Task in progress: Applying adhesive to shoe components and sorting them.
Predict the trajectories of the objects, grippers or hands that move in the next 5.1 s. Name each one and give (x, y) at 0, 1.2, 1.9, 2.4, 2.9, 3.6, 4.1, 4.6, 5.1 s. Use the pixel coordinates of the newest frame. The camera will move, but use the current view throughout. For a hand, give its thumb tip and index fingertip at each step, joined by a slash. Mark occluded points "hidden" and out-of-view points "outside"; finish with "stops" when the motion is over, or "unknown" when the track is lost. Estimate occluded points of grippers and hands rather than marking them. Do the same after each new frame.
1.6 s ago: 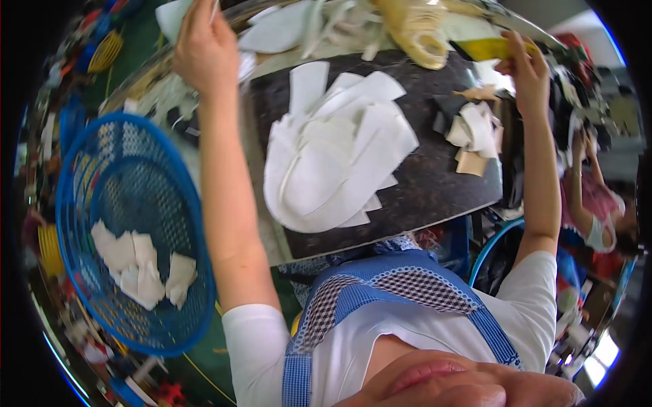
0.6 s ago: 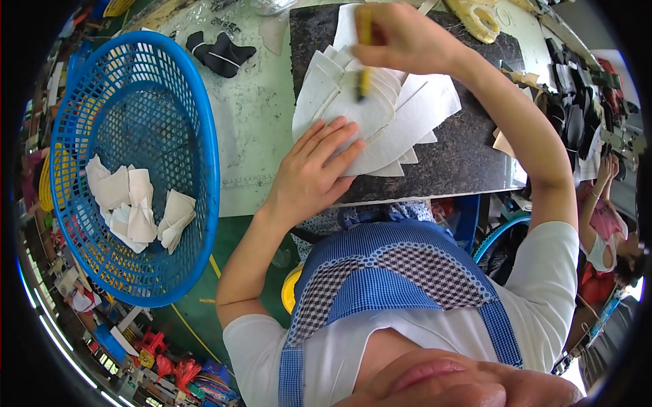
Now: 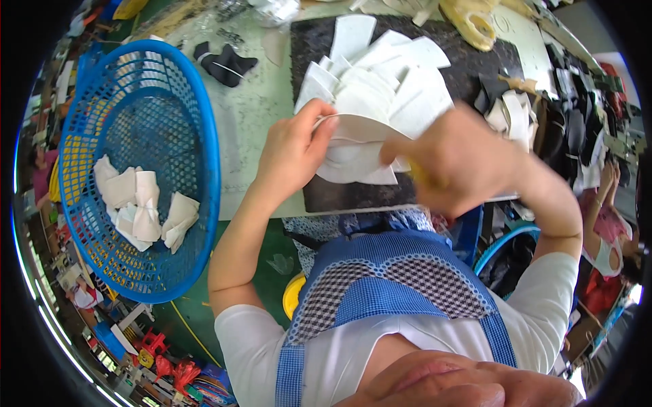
yellow glue brush: (420, 175) (381, 81) (457, 68) (506, 61) (488, 38) (398, 73) (440, 148) (530, 43) (481, 32)
white shoe upper: (369, 117) outside stops
white shoe upper: hidden (357, 119) (370, 113) (289, 7) (280, 26) stops
white shoe upper: hidden hidden hidden (363, 105) (363, 105) (363, 105) (334, 17) (262, 70) (262, 70)
left hand: (336, 125)/(334, 120) (358, 186)/(373, 154) (331, 114)/(333, 107) (267, 58)/(283, 38) (364, 171)/(371, 142) (357, 149)/(369, 136) (302, 25)/(321, 9) (330, 160)/(350, 127) (368, 175)/(373, 142)
right hand: (428, 167)/(404, 151) (380, 83)/(384, 69) (431, 78)/(427, 67) (515, 48)/(511, 45) (509, 27)/(501, 30) (398, 80)/(406, 72) (425, 145)/(413, 129) (537, 36)/(532, 36) (503, 20)/(489, 25)

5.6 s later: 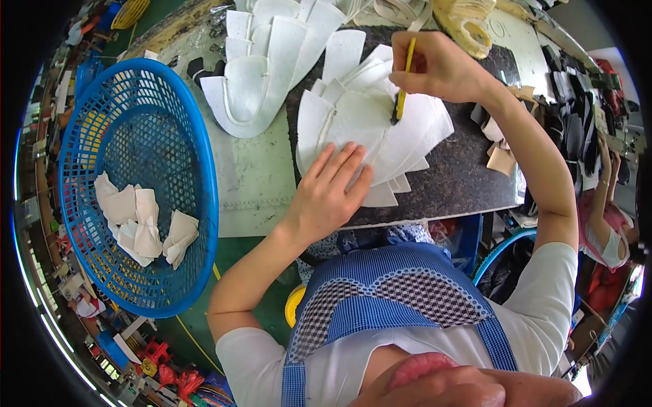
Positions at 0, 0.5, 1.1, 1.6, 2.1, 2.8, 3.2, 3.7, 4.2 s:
yellow glue brush: (404, 81) (409, 193) (409, 201) (404, 189) (525, 42) (369, 67) (417, 98) (402, 188) (469, 96)
white shoe upper: (359, 124) (365, 120) (363, 127) (362, 46) outside outside stops
white shoe upper: hidden hidden hidden (373, 127) (373, 127) (373, 127) (373, 127) (408, 62) (349, 29)
left hand: (359, 186)/(366, 167) (356, 158)/(353, 158) (361, 156)/(356, 154) outside outside (349, 186)/(362, 165) (354, 172)/(357, 161) (369, 39)/(359, 31) (353, 57)/(353, 40)
right hand: (392, 83)/(403, 76) (414, 193)/(394, 172) (414, 198)/(375, 162) (407, 194)/(379, 169) (524, 33)/(522, 37) (368, 70)/(376, 61) (413, 107)/(421, 93) (409, 193)/(384, 157) (468, 89)/(463, 74)

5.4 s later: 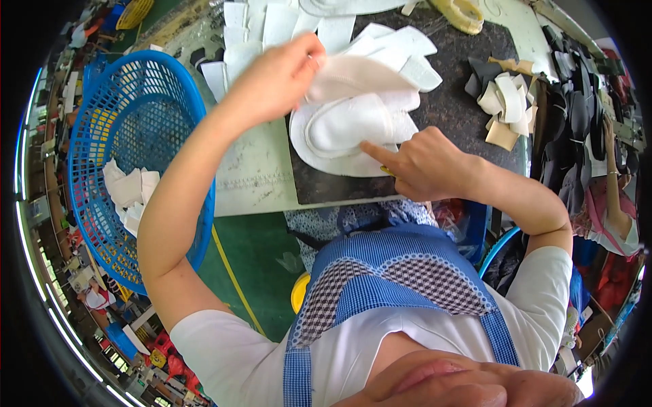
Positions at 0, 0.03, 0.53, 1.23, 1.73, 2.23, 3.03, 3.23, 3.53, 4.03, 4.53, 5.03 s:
yellow glue brush: (388, 170) (388, 169) (441, 129) (487, 91) (516, 3) (491, 4) (491, 4) (491, 4) (491, 4) outside (404, 73) (436, 109)
blue plastic basket with fabric bundles: (140, 173) (140, 173) (140, 173) (140, 173) (141, 173) (188, 337) (342, 326) (333, 318) (276, 314) stops
white shoe upper: (359, 79) (361, 60) (343, 25) (333, 29) stops
left hand: (326, 62)/(319, 63) (317, 43)/(310, 44) (319, 52)/(323, 33) (237, 243)/(238, 221) (188, 253)/(188, 238) (212, 325)/(201, 306) (389, 297)/(385, 290) (391, 332)/(393, 326) (279, 287)/(287, 287) (356, 198)/(375, 163) (363, 186)/(380, 156) (365, 180)/(379, 161)
right hand: (405, 172)/(371, 140) (403, 172)/(371, 141) (428, 137)/(413, 107) (451, 73)/(433, 58) outside outside outside outside (545, 9)/(538, 25) (499, 0)/(503, 2) (387, 78)/(402, 71) (427, 110)/(442, 101)

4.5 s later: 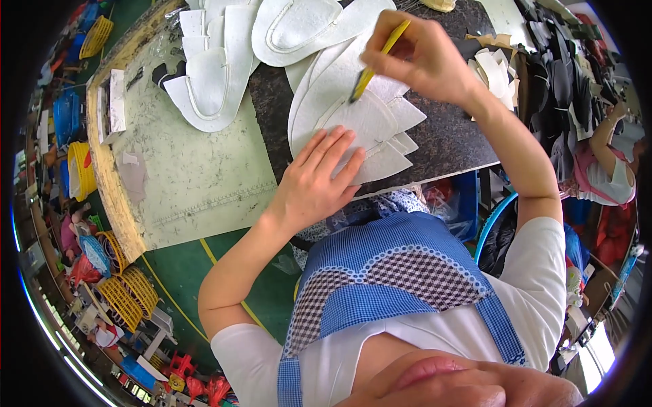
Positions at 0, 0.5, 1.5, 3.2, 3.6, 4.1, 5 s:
yellow glue brush: (379, 61) (419, 96) (444, 150) (441, 48) (402, 146) (474, 109) outside
white shoe upper: (301, 24) (301, 24) (301, 24) (301, 24) (301, 24) (301, 24) (288, 17)
white shoe upper: hidden hidden (368, 89) (368, 89) (375, 79) (72, 96) (136, 87)
left hand: (350, 185)/(363, 152) (351, 179)/(363, 158) (75, 45)/(91, 30) (343, 145)/(355, 130) (349, 78)/(343, 72) (68, 98)/(64, 97) (297, 29)/(284, 31)
right hand: (361, 69)/(377, 59) (408, 98)/(422, 86) (423, 143)/(419, 129) (433, 46)/(441, 43) (408, 150)/(384, 123) (453, 88)/(447, 77) outside

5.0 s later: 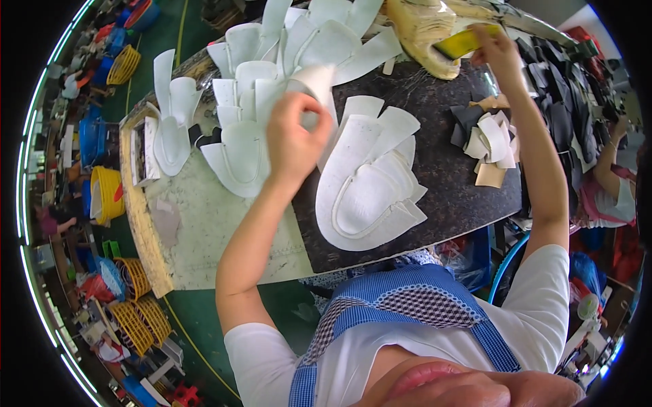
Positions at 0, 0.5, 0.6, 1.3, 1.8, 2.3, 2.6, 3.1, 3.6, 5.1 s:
yellow glue brush: (465, 42) (481, 57) (480, 73) (414, 162) (407, 224) (468, 88) (448, 51) (388, 136) (442, 145) (433, 169)
white shoe upper: (314, 94) (278, 79) (276, 85) (271, 83) stops
white shoe upper: (367, 193) (367, 193) (367, 193) (367, 193) (360, 173) (138, 164) (166, 163) stops
left hand: (323, 109)/(312, 110) (297, 82)/(295, 73) (300, 103)/(295, 88) (362, 240)/(372, 225) (340, 164)/(336, 168) (163, 188)/(156, 168) (299, 210)/(302, 186) (363, 231)/(377, 216) (371, 220)/(376, 213) (370, 231)/(377, 218)
right hand: (474, 30)/(470, 35) (505, 47)/(495, 47) (492, 61)/(480, 63) (405, 171)/(416, 161) (409, 229)/(392, 212) (483, 79)/(481, 75) (467, 32)/(464, 38) (387, 130)/(397, 123) (430, 150)/(438, 141) (423, 160)/(434, 155)

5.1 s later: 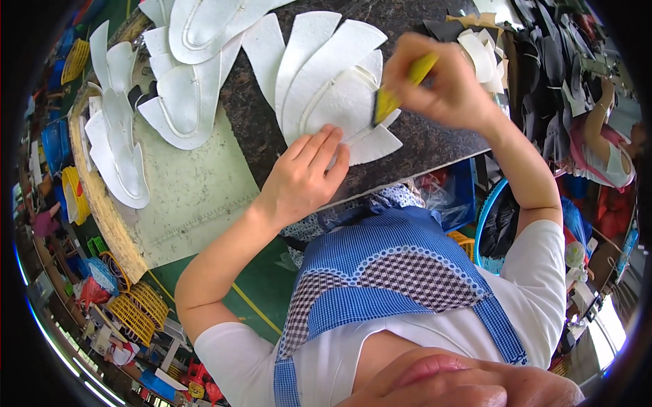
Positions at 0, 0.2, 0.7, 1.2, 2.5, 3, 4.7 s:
yellow glue brush: (403, 86) (427, 57) (401, 146) (422, 25) (394, 124) (403, 103) outside
white shoe upper: (341, 110) (341, 110) (217, 40) (128, 198) (137, 193) stops
white shoe upper: hidden hidden (331, 97) (331, 97) (291, 53) (86, 267) (134, 229)
left hand: (335, 167)/(341, 150) (335, 150)/(337, 144) (194, 79)/(195, 73) (154, 210)/(131, 205) (278, 59)/(274, 62) (115, 288)/(105, 285) (344, 134)/(338, 131)
right hand: (389, 76)/(403, 71) (408, 55)/(416, 50) (392, 143)/(368, 125) (423, 16)/(420, 11) (383, 124)/(359, 108) (378, 106)/(369, 97) outside

